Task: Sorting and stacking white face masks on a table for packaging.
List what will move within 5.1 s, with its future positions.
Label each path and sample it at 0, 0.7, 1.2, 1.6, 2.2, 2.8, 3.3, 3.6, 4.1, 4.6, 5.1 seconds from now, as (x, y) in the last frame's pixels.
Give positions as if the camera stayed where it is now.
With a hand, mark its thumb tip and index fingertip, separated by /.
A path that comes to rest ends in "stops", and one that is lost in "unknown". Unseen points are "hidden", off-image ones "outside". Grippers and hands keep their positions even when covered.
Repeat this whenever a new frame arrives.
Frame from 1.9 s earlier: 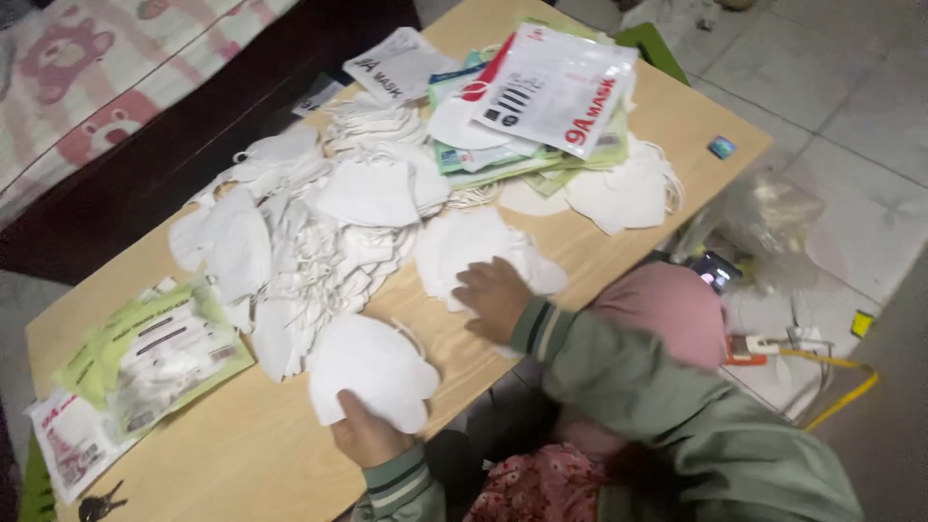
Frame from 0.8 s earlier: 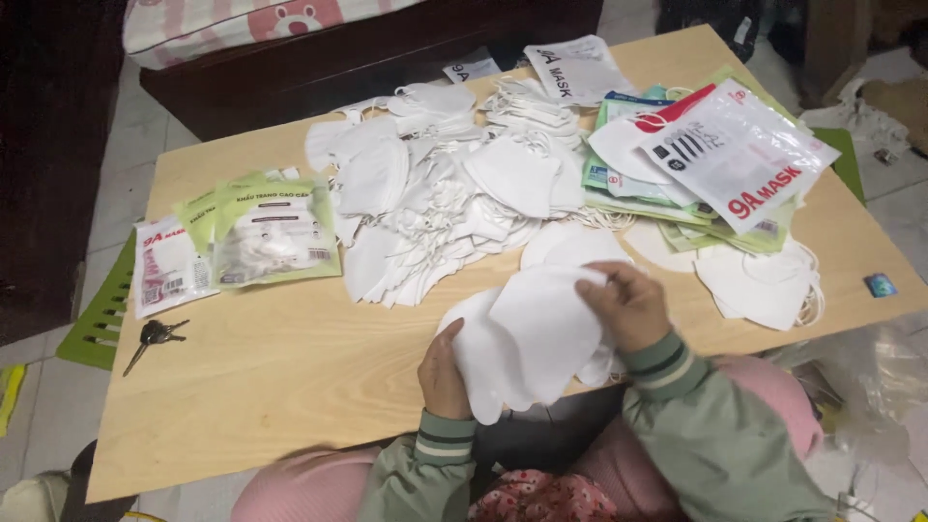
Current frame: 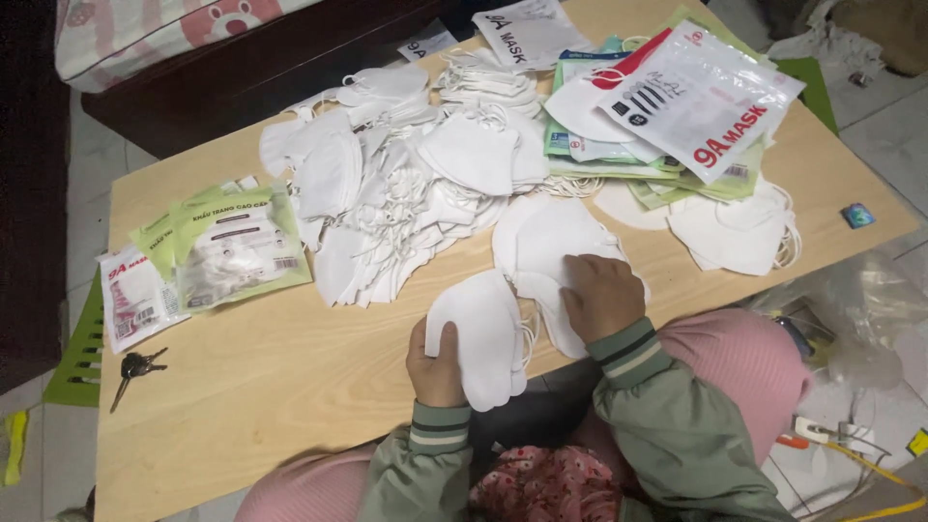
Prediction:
stack of white face masks: (477, 336) (474, 310) (478, 324) (483, 325) (483, 333) (469, 325) (469, 331) (478, 334) (475, 341) (476, 338) (487, 336)
white face mask: (558, 307) (478, 348) hidden hidden hidden hidden hidden hidden hidden hidden hidden
white face mask: hidden (583, 265) (583, 265) (582, 269) (528, 303) (473, 324) hidden hidden hidden hidden hidden
white face mask: hidden hidden hidden hidden hidden (584, 261) (584, 261) (590, 259) (529, 300) (497, 321) hidden
left hand: (447, 324)/(440, 311) (425, 325)/(441, 311) (442, 322)/(425, 302) (445, 325)/(445, 311) (449, 324)/(453, 312) (437, 321)/(433, 315) (436, 330)/(378, 312) (451, 328)/(447, 314) (447, 326)/(454, 316) (442, 329)/(454, 320) (433, 326)/(446, 322)
right hand: (567, 292)/(568, 262) (483, 345)/(476, 331) (561, 306)/(555, 274) (562, 320)/(560, 278) (525, 314)/(513, 298) (508, 313)/(503, 295) (549, 299)/(545, 263) (563, 295)/(556, 267) (517, 320)/(508, 290) (486, 345)/(475, 313) (549, 295)/(556, 258)

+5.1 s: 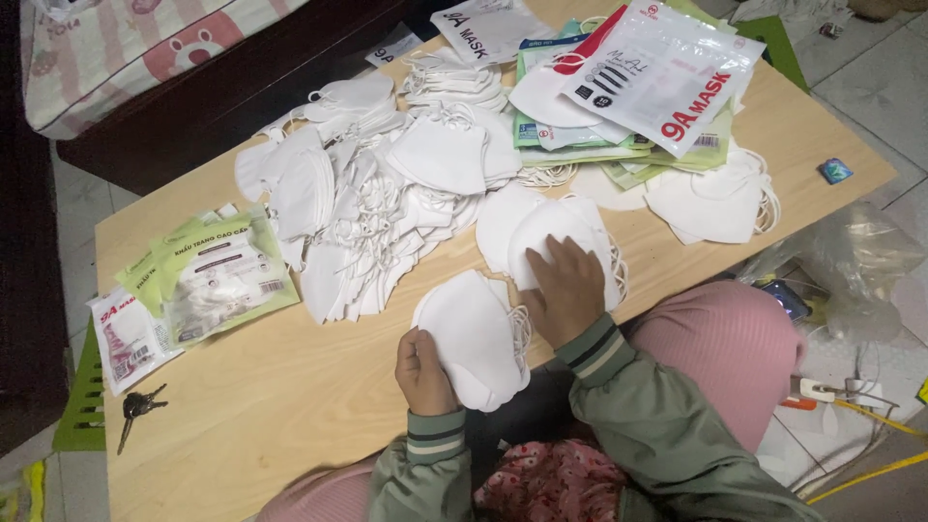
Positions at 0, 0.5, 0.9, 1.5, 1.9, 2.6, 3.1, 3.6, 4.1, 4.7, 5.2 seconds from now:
white face mask: (558, 246) (555, 250) (555, 246) (492, 301) (473, 335) hidden hidden hidden hidden hidden hidden
white face mask: hidden hidden hidden hidden (559, 258) (559, 246) (496, 306) (476, 333) hidden hidden hidden
white face mask: hidden hidden hidden hidden hidden hidden hidden (561, 246) (560, 245) (519, 271) (475, 329)
left hand: (418, 335)/(430, 329) (420, 333)/(432, 332) (424, 333)/(431, 332) (434, 332)/(437, 316) stops
right hand: (528, 288)/(529, 251) (533, 289)/(532, 261) (533, 283)/(532, 264) (485, 319)/(483, 320) (475, 335)/(470, 319) (525, 276)/(522, 266) (505, 304)/(500, 294) (506, 287)/(502, 277) (535, 275)/(530, 254) (515, 291)/(501, 278) (473, 334)/(461, 319)

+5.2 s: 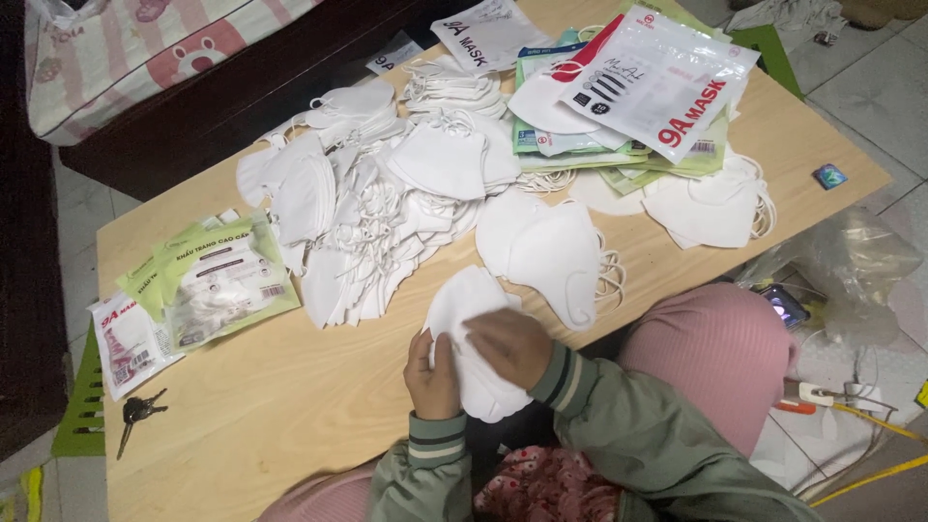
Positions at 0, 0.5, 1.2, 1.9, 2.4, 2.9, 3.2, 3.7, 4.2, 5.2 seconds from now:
stack of white face masks: (476, 342) (481, 342) (482, 343) (484, 345) (477, 353) (482, 339) (475, 332) (469, 337) (457, 342) (468, 346)
white face mask: (557, 258) (557, 258) (555, 245) (528, 260) (471, 328) (482, 328) (503, 315) (506, 322) (485, 324) (483, 331)
left hand: (440, 338)/(443, 326) (440, 340)/(439, 325) (443, 340)/(443, 320) (443, 341)/(448, 323) (445, 340)/(452, 326) (448, 339)/(444, 325) (439, 340)/(438, 331) (405, 347)/(413, 350) (403, 350)/(413, 343) (442, 357)/(394, 332)
right hand: (473, 335)/(462, 321) (524, 285)/(523, 267) (522, 279)/(523, 271) (540, 269)/(538, 264) (477, 341)/(465, 326) (492, 302)/(503, 266) (495, 300)/(496, 272) (501, 304)/(502, 282) (494, 309)/(494, 299) (513, 289)/(517, 282)

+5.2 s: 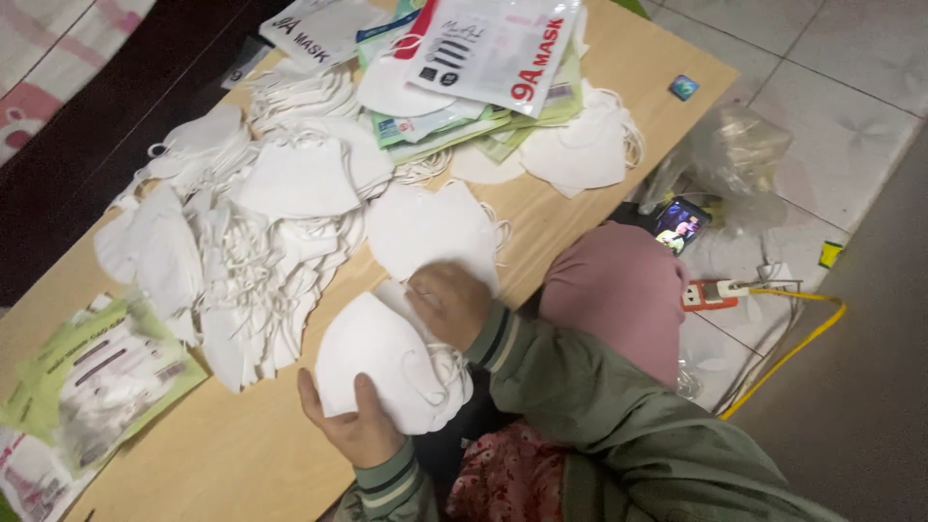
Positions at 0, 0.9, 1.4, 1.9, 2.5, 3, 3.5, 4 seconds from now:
stack of white face masks: (387, 362) (414, 357) (392, 352) (399, 352) (398, 361) (392, 358) (395, 353) (390, 361)
white face mask: (432, 235) (440, 243) (390, 345) hidden hidden hidden hidden hidden
white face mask: hidden hidden (419, 239) (401, 234) (362, 319) (377, 346) (380, 341) (375, 355)
left hand: (361, 384)/(304, 375) (389, 370)/(385, 351) (377, 372)/(370, 352) (385, 366)/(323, 359) (379, 369)/(370, 345) (367, 369)/(376, 361) (375, 363)/(378, 356) (372, 361)/(378, 359)
right hand: (412, 294)/(415, 285) (444, 267)/(435, 253) (395, 368)/(387, 358) (438, 253)/(426, 234) (401, 333)/(392, 317) (396, 329)/(391, 291) (408, 311)/(412, 247) (400, 316)/(380, 310)

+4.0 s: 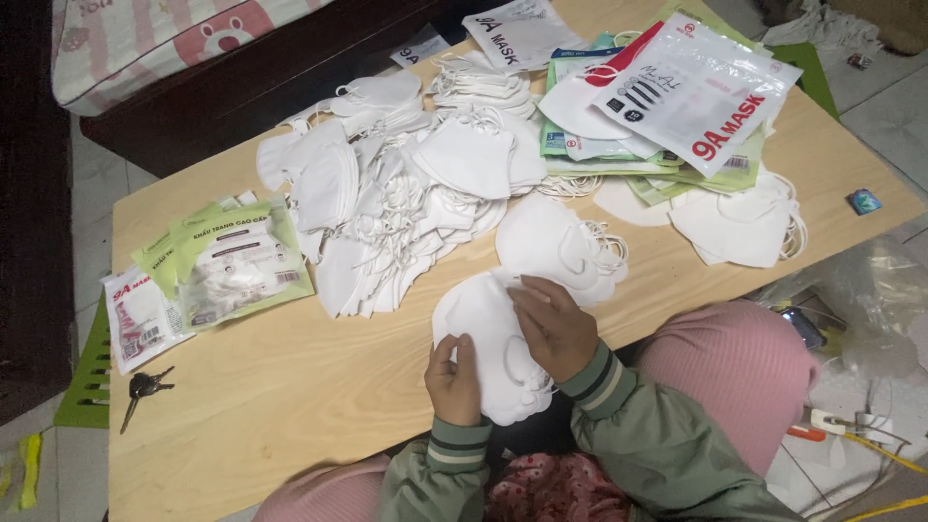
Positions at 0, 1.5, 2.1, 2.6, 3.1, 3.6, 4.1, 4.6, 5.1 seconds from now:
stack of white face masks: (489, 345) (499, 345) (502, 346) (484, 335) (495, 343) (501, 341) (489, 325) (497, 341) (501, 342)
white face mask: (554, 246) (554, 246) (555, 243) (501, 319) (497, 339) hidden hidden hidden hidden
white face mask: hidden hidden hidden (566, 246) (566, 246) (564, 243) (499, 320) (498, 337) hidden
left hand: (464, 340)/(467, 340) (462, 351)/(448, 316) (447, 345)/(469, 325) (456, 357)/(467, 343) (465, 348)/(467, 330) (479, 346)/(435, 313) (463, 345)/(471, 341) (471, 347)/(470, 331) (477, 343)/(474, 333)
right hand: (523, 307)/(511, 295) (545, 278)/(550, 248) (560, 273)/(562, 259) (506, 355)/(502, 347) (546, 292)/(551, 261) (567, 264)/(568, 251) (486, 371)/(486, 359) (556, 284)/(562, 255) (562, 275)/(567, 270)

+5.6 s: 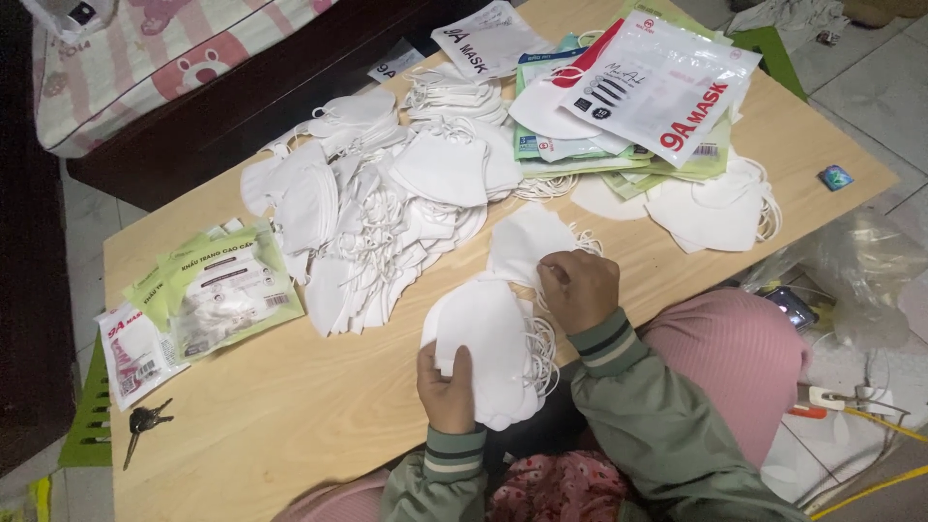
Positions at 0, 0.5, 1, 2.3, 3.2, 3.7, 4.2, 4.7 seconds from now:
white face mask: (532, 246) (478, 323) (479, 347) hidden hidden hidden hidden hidden
white face mask: hidden (534, 249) (534, 249) (528, 244) (527, 251) (502, 284) (497, 335) (501, 331)
white face mask: hidden hidden hidden hidden hidden (534, 227) (527, 247) (531, 251)
left hand: (462, 354)/(450, 340) (436, 362)/(453, 347) (453, 353)/(451, 337) (446, 363)/(447, 338) (465, 354)/(457, 335) (447, 354)/(458, 336) (451, 367)/(451, 339) (464, 356)/(423, 328)
right hand: (544, 267)/(545, 266) (479, 368)/(474, 362) (534, 294)/(538, 262) (535, 290)/(536, 262) (555, 271)/(566, 233) (537, 290)/(540, 277) (544, 266)/(564, 225) (559, 251)/(564, 243)

